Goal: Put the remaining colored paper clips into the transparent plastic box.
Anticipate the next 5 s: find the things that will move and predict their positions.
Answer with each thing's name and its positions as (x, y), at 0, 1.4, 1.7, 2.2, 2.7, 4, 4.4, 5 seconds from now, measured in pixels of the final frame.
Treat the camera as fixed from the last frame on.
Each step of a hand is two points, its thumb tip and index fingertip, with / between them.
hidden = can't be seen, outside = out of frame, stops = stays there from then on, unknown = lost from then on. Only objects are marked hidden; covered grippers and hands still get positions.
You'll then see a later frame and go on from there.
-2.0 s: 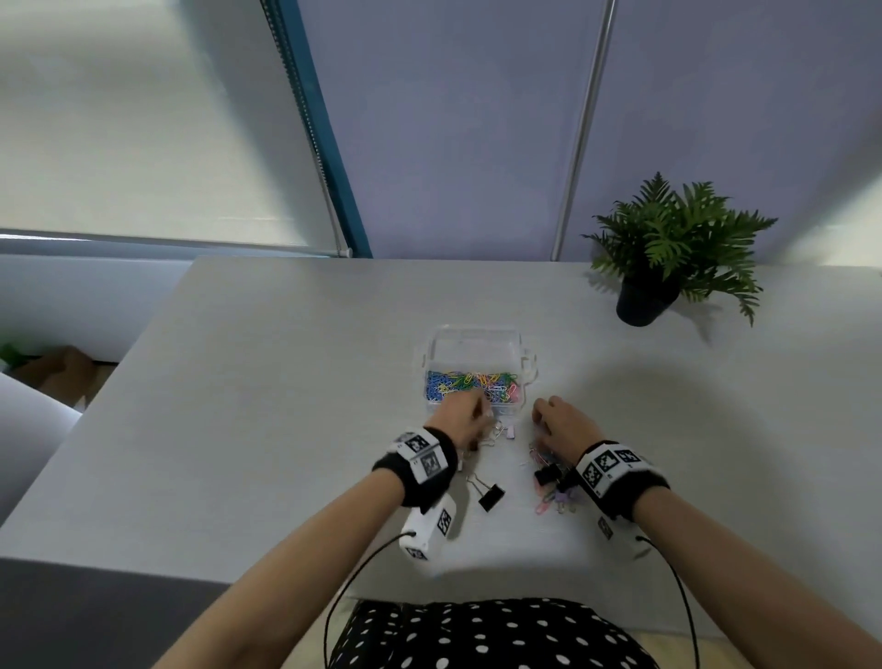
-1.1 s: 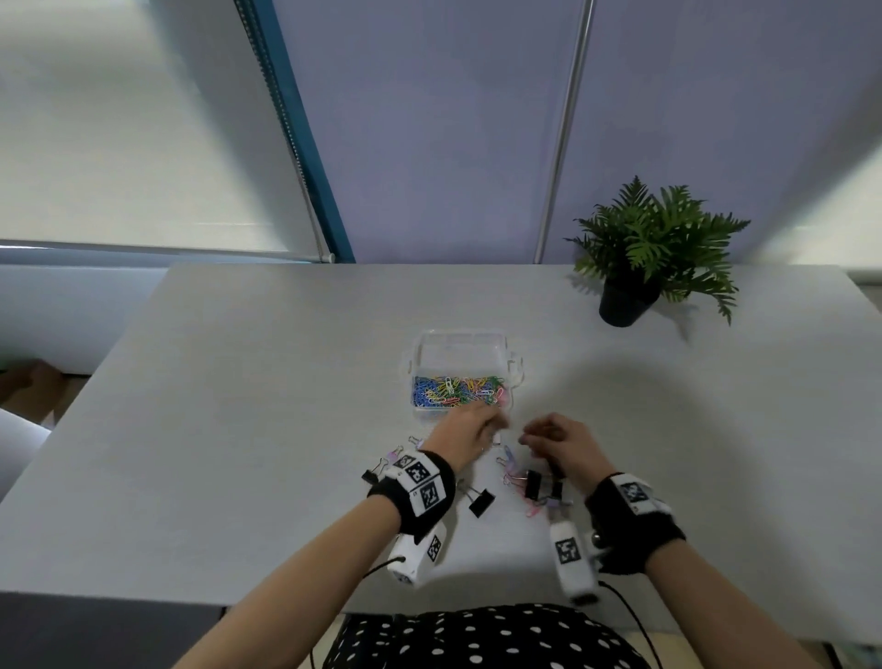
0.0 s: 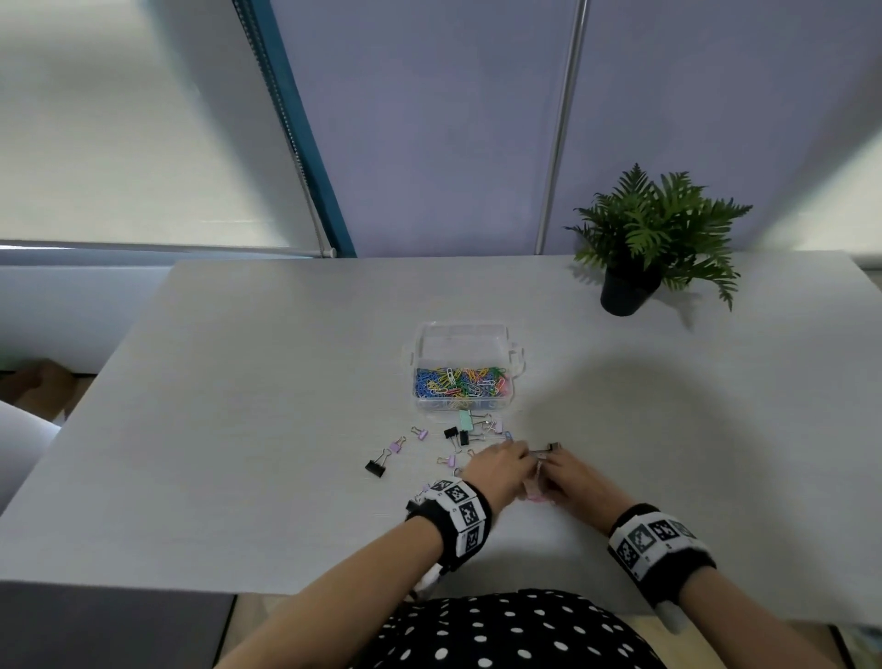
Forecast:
bunch of colored paper clips: (526, 469) (526, 469) (533, 457) hidden hidden hidden (444, 373) hidden
pink paper clip: hidden (535, 494) (535, 494) (535, 494) (535, 494) (524, 438) (486, 370) hidden
left hand: (519, 481)/(524, 463) (510, 456)/(508, 434) (534, 475)/(523, 439) (518, 453)/(512, 443) (510, 462)/(513, 453) (503, 484)/(499, 479) (445, 365)/(446, 376) (453, 450)/(464, 444)
right hand: (537, 488)/(536, 488) (547, 455)/(542, 450) (545, 502)/(550, 472) (539, 478)/(544, 468) (561, 476)/(556, 469) (517, 442)/(527, 433) (484, 377)/(486, 370) (584, 489)/(576, 478)

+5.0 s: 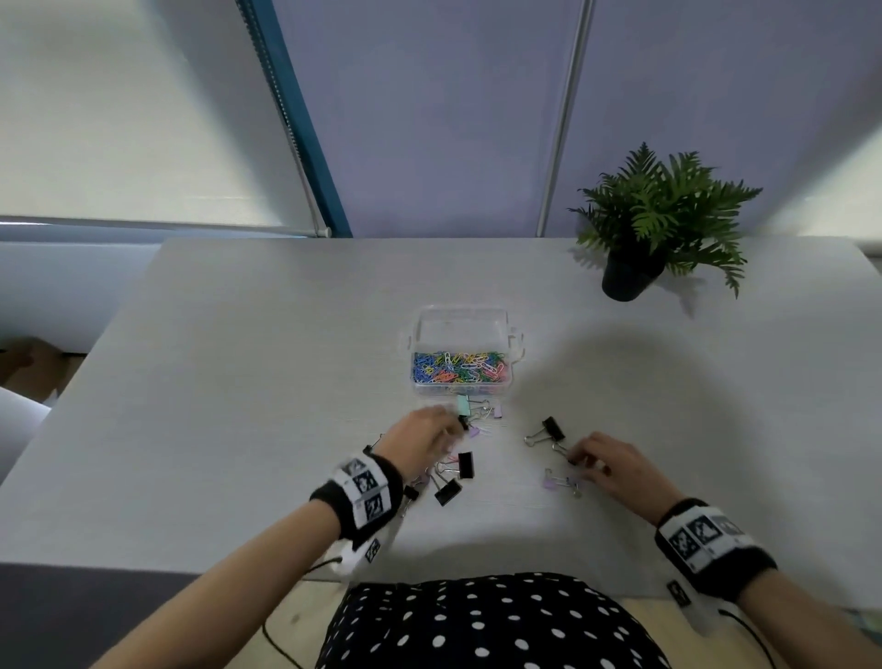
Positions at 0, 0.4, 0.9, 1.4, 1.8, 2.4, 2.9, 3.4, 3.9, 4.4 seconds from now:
large black binder clip: (448, 492) (448, 492) (448, 492) (448, 492) (448, 492) (448, 492) (448, 492) (449, 471) (460, 487) (460, 487)
large black binder clip: (466, 465) (451, 442) hidden hidden hidden hidden hidden hidden hidden hidden
pale lilac binder clip: (496, 412) (496, 412) (496, 412) (496, 412) (500, 416) (505, 421) (496, 458) stops
left hand: (450, 436)/(462, 430) (464, 455)/(465, 425) (460, 456)/(463, 442) (463, 457)/(464, 455) (424, 433)/(431, 434) (424, 448)/(431, 451) (431, 460)/(428, 471) (416, 452)/(428, 455) (433, 452)/(430, 454) (438, 465)/(441, 460)
right hand: (581, 475)/(574, 464) (563, 478)/(563, 476) (544, 483)/(553, 479) (538, 443)/(529, 442) (496, 420)/(485, 416) (504, 409)/(510, 404) (514, 401)/(518, 403) (479, 428)/(486, 430) (546, 432)/(536, 433) (532, 497)/(537, 490)

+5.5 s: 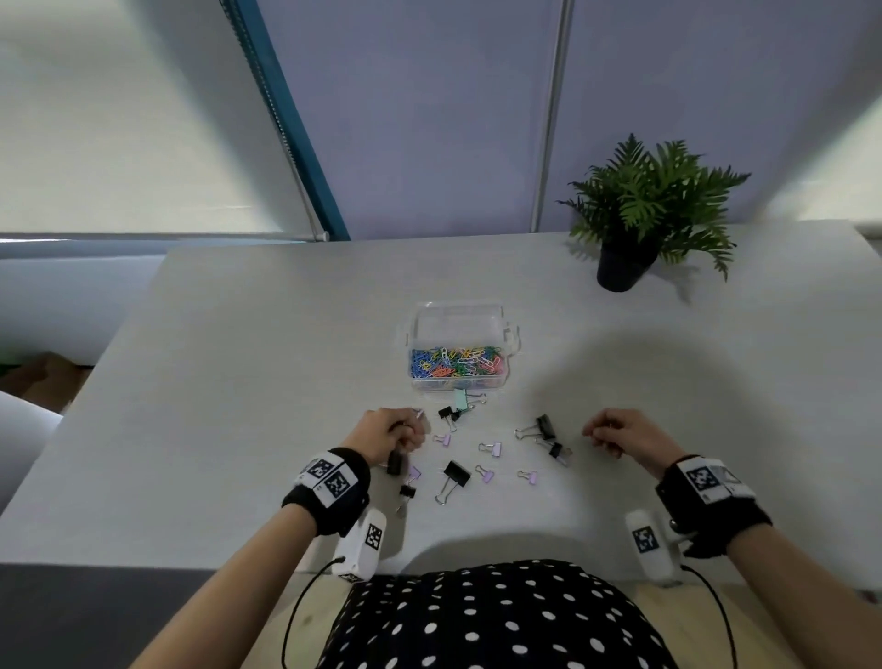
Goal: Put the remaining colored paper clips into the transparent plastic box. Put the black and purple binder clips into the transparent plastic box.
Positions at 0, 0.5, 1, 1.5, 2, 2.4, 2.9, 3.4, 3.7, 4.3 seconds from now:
mint green binder clip: (460, 399) (460, 399) (460, 399) (460, 399) (459, 404) (463, 379) (467, 348) (470, 318) (474, 335) (480, 369)
large black binder clip: (395, 463) (395, 463) (395, 463) (395, 463) (395, 463) (395, 462) (399, 452) (382, 345) (420, 312) (422, 369)
small black binder clip: (555, 450) (541, 448) (493, 470) stops
left hand: (396, 426)/(418, 440) (443, 463)/(446, 460) (394, 441)/(397, 439) (427, 347)/(431, 336) (356, 405)/(385, 380) (393, 478)/(407, 432) (407, 458)/(401, 437) (386, 355)/(389, 344) (421, 323)/(422, 307) (408, 373)/(403, 354)
right hand: (597, 435)/(586, 438) (536, 455)/(546, 445) (507, 431)/(507, 434) (475, 342)/(472, 342) (480, 398)/(454, 396) (506, 428)/(487, 422) (497, 375)/(493, 386) (481, 319)/(476, 314) (483, 323)/(481, 330) (473, 333)/(463, 336)

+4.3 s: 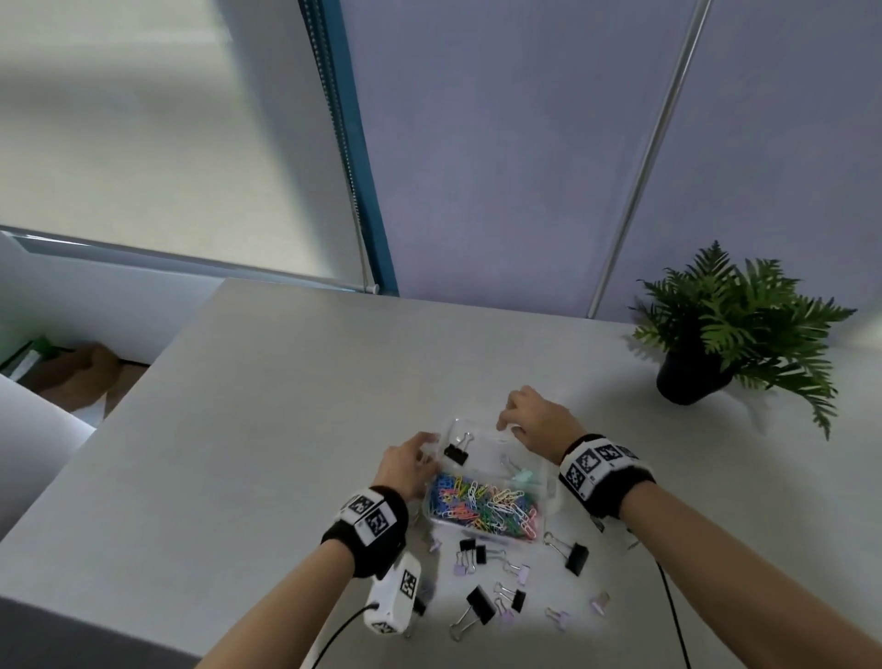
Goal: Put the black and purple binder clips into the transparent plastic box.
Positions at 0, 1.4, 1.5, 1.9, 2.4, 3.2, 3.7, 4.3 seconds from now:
large black binder clip: (480, 604) (480, 604) (480, 604) (492, 581) (539, 449) (482, 473) stops
large black binder clip: (576, 559) (576, 559) (576, 559) (576, 559) (576, 556) (576, 551) (603, 513) (520, 444)
medium black binder clip: (386, 545) (386, 545) (386, 545) (386, 545) (380, 538) (370, 528) (466, 437) (462, 450)
left hand: (439, 462)/(436, 437) (396, 599)/(401, 586) (417, 628)/(419, 576) (425, 607)/(424, 581) (368, 543)/(394, 553) (384, 532)/(373, 514) (468, 447)/(469, 426) (375, 512)/(386, 497)
right hand: (515, 429)/(503, 429) (492, 528)/(492, 524) (484, 592)/(477, 570) (484, 600)/(482, 570) (539, 449)/(526, 447) (559, 563)/(570, 526) (591, 491)/(582, 497) (513, 438)/(505, 437)

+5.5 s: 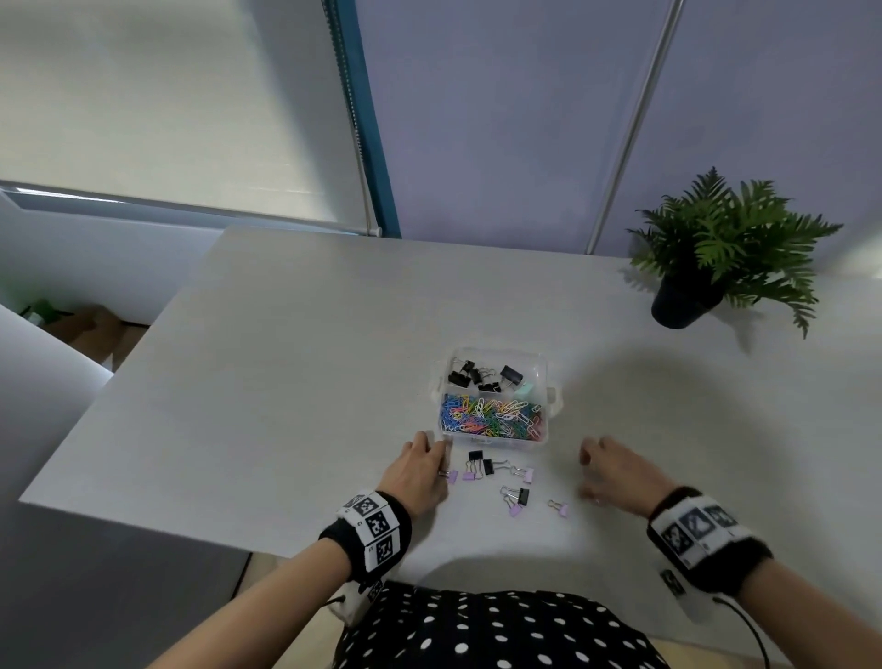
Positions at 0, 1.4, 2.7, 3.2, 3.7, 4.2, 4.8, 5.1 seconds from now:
small black binder clip: (522, 497) (522, 497) (533, 495) (535, 476) (520, 347) hidden hidden hidden
small black binder clip: (475, 455) (475, 455) (475, 455) (475, 455) (475, 455) (483, 468) (491, 483) (492, 490)
small purple binder clip: (515, 510) (515, 510) (515, 510) (515, 510) (515, 510) (515, 510) (527, 412) (533, 368)
small purple binder clip: (470, 476) (470, 476) (458, 486) (465, 407) hidden hidden hidden hidden
left hand: (445, 474)/(446, 447) (463, 371)/(471, 366) (455, 481)/(454, 473) (465, 408)/(457, 403) (481, 405)/(483, 406) (493, 484)/(502, 456) (501, 494)/(492, 463) (485, 497)/(501, 469)
right hand: (574, 493)/(587, 468) (516, 379)/(514, 368) (544, 492)/(536, 493) (542, 486)/(541, 479) (527, 350)/(531, 349) (532, 497)/(514, 487) (537, 511)/(528, 504) (529, 371)/(526, 368)

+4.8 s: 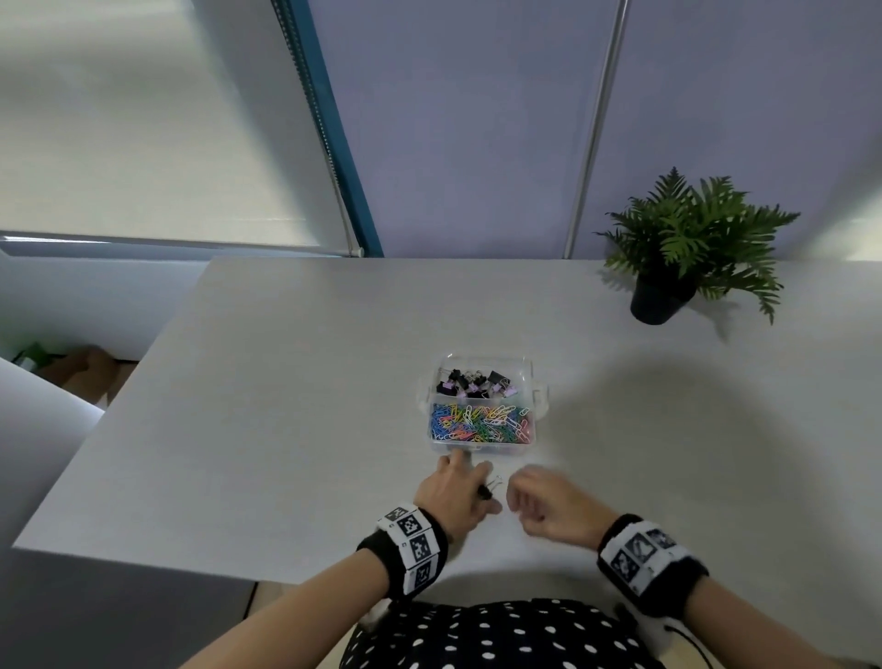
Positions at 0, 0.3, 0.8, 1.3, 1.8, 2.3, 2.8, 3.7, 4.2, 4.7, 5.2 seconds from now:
transparent plastic box: (482, 404) (482, 404) (482, 404) (482, 404) (482, 404) (482, 404) (482, 404) (482, 404) (482, 404) (482, 404) (473, 387)
small black binder clip: (484, 491) (485, 499) (442, 411) hidden hidden hidden hidden hidden hidden hidden hidden
small purple binder clip: (508, 420) (512, 374) hidden hidden hidden hidden hidden hidden hidden hidden hidden
left hand: (494, 502)/(483, 471) (478, 506)/(492, 477) (457, 422)/(454, 401) (431, 405)/(417, 377) (415, 440)/(406, 450) (414, 440)/(408, 449) (411, 442)/(408, 450) (409, 444)/(408, 449) (410, 444)/(405, 449) (410, 443)/(404, 444) (425, 425)/(428, 420)
right hand: (530, 515)/(520, 510) (511, 377)/(509, 375) (530, 434)/(519, 428) (530, 487)/(506, 457) (532, 466)/(496, 470) (495, 451)/(463, 459) (475, 456)/(458, 456) (474, 450)/(448, 446) (516, 415)/(489, 414) (534, 398)/(503, 400) (538, 423)/(541, 433)

